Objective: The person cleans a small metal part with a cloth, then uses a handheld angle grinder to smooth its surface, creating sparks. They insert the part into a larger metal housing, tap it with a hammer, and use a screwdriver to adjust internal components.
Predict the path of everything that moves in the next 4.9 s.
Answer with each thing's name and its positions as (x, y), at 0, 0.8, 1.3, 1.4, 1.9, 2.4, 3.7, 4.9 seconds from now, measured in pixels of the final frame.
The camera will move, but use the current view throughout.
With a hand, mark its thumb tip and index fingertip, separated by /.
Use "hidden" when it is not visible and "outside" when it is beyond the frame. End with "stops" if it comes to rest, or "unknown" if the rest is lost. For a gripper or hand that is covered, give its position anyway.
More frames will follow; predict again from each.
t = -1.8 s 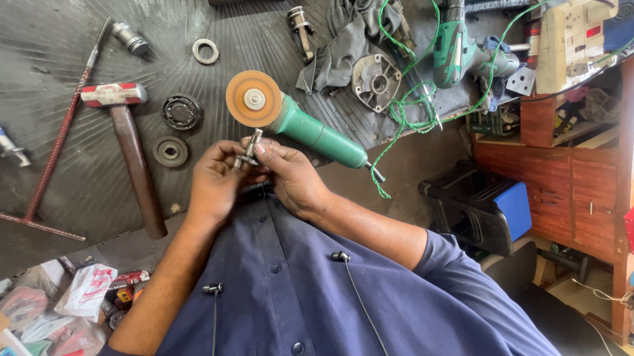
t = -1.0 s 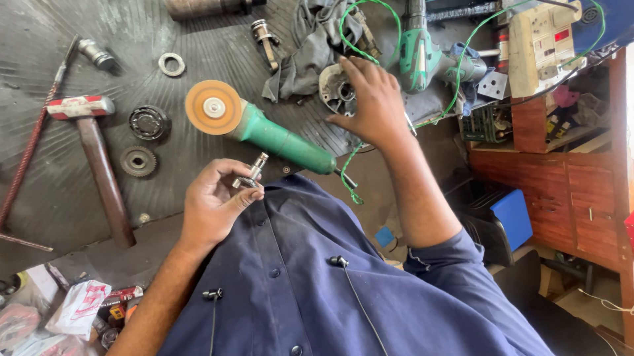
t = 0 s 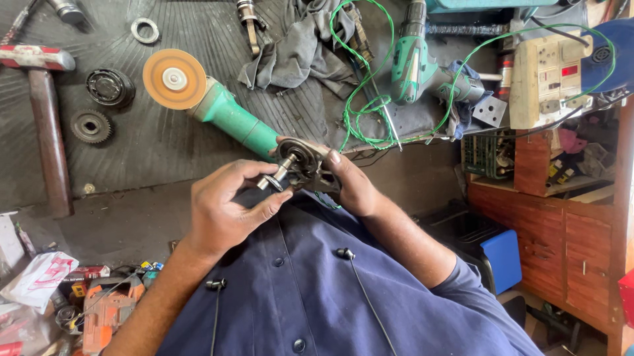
small steel gear shaft: (276, 175) (280, 190) (261, 191) (249, 190) (71, 250) outside outside outside
metal housing plate with bearing: (305, 164) (306, 172) (285, 175) (274, 183) (120, 236) outside outside outside
left hand: (287, 193)/(271, 166) (283, 197)/(287, 176) (273, 203)/(265, 176) (266, 205)/(249, 174) (90, 252)/(69, 234) outside outside outside
right hand: (334, 153)/(283, 140) (326, 171)/(279, 153) (306, 168)/(264, 158) (289, 159)/(256, 169) (127, 202)/(131, 218) (118, 198)/(112, 184) outside outside

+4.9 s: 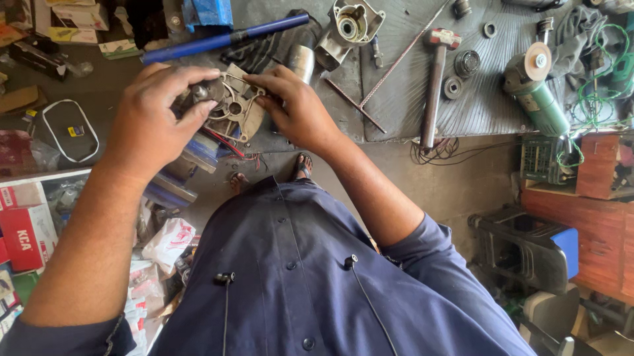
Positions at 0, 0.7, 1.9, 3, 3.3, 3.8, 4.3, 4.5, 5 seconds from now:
red-headed hammer: (436, 74) (437, 72) (266, 98) (285, 72) (274, 78) (265, 85) (246, 93) (238, 95) (233, 98)
left hand: (215, 107)/(213, 73) (210, 114)/(200, 66) (215, 110)/(205, 83) (213, 103)/(203, 77) (210, 102)/(196, 70) (218, 106)/(197, 83) (219, 106)/(187, 78) (219, 109)/(188, 80) (219, 109)/(195, 77)
right hand: (261, 102)/(247, 75) (430, 91)/(462, 74) (298, 142)/(292, 100) (291, 133)/(300, 94) (283, 131)/(291, 93) (284, 134)/(288, 91) (274, 134)/(265, 88) (270, 134)/(254, 87) (276, 133)/(250, 88)

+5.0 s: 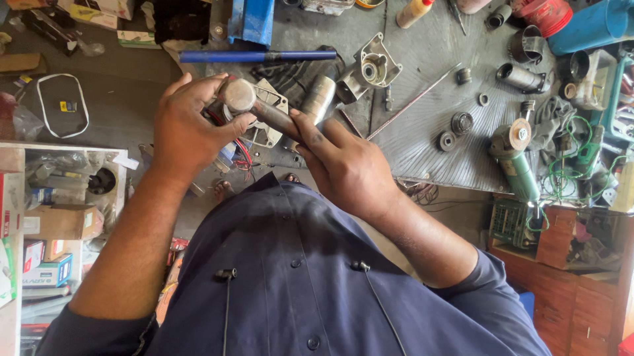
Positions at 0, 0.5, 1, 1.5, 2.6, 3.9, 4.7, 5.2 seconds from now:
small steel gear shaft: (234, 106) (237, 107) (232, 109) (237, 111) (237, 109) (228, 112) (214, 119) (198, 141)
red-headed hammer: (267, 114) (281, 103) (276, 114) (276, 115) (287, 116) (385, 164) (413, 170) (420, 139)
left hand: (248, 120)/(233, 88) (250, 117)/(229, 93) (250, 120)/(230, 93) (233, 118)/(222, 111) (234, 115)/(228, 111) (242, 123)/(228, 105) (211, 113)/(202, 106) (192, 139)/(182, 130)
right hand: (302, 153)/(292, 109) (307, 148)/(303, 105) (300, 153)/(298, 112) (301, 154)/(298, 113) (310, 157)/(316, 115) (377, 189)/(386, 169) (399, 194)/(418, 178) (349, 149)/(373, 127)

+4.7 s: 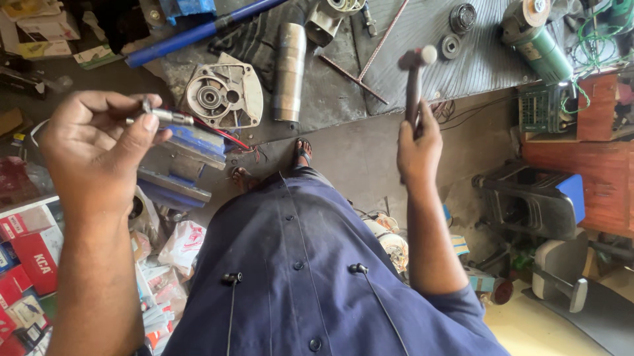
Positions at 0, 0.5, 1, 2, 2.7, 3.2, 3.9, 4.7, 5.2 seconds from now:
small steel gear shaft: (161, 116) (158, 147) (163, 152) (374, 84) stops
metal housing plate with bearing: (224, 95) (224, 95) (238, 97) (573, 159) (559, 113) (554, 83) (625, 51) outside outside
red-headed hammer: (413, 91) (404, 54) stops
left hand: (149, 112)/(136, 107) (141, 149)/(127, 143) (148, 159)/(128, 138) (444, 125)/(442, 105) (501, 144)/(469, 107) (488, 122)/(466, 91) (514, 84)/(514, 73) (591, 82)/(613, 20) (546, 63)/(554, 46)
right hand: (404, 124)/(421, 99) (331, 94)/(347, 58) (252, 142)/(243, 53) (498, 212)/(571, 132) (512, 172)/(530, 83) (532, 137)/(517, 65) (601, 98)/(565, 37) outside/(585, 31) outside

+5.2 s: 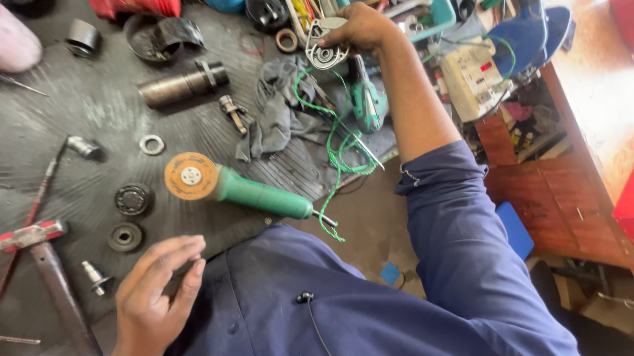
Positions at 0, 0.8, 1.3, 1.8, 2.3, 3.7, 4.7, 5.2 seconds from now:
metal housing plate with bearing: (328, 43) (324, 30) (316, 29) (346, 14) (252, 244) (248, 237) (245, 250) (243, 250)
yellow screwdriver: hidden hidden hidden outside (216, 185) (232, 321) (188, 293) (174, 294)
left hand: (200, 261)/(194, 244) (157, 264)/(154, 255) unknown
right hand: (312, 45)/(313, 26) (311, 35)/(315, 19) (292, 46)/(302, 30) (323, 13)/outside (252, 260)/(220, 213) (247, 255)/(243, 210) (247, 269)/(235, 221) (248, 274)/(231, 220)

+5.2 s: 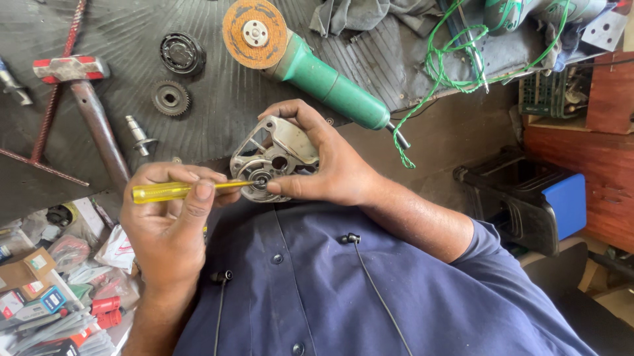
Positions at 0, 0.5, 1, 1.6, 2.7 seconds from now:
metal housing plate with bearing: (272, 159) (277, 150) (277, 153) (280, 164) (163, 173)
yellow screwdriver: (184, 190) (169, 186) (226, 223) (213, 210) (8, 211)
left hand: (206, 184)/(193, 176) (188, 181)/(173, 171) (258, 205)/(237, 198) (247, 206)/(230, 198) (35, 211)/(41, 186)
right hand: (273, 189)/(264, 117) (277, 174)/(273, 108) (313, 113)/(270, 117) (324, 110)/(268, 134) (197, 149)/(170, 130)

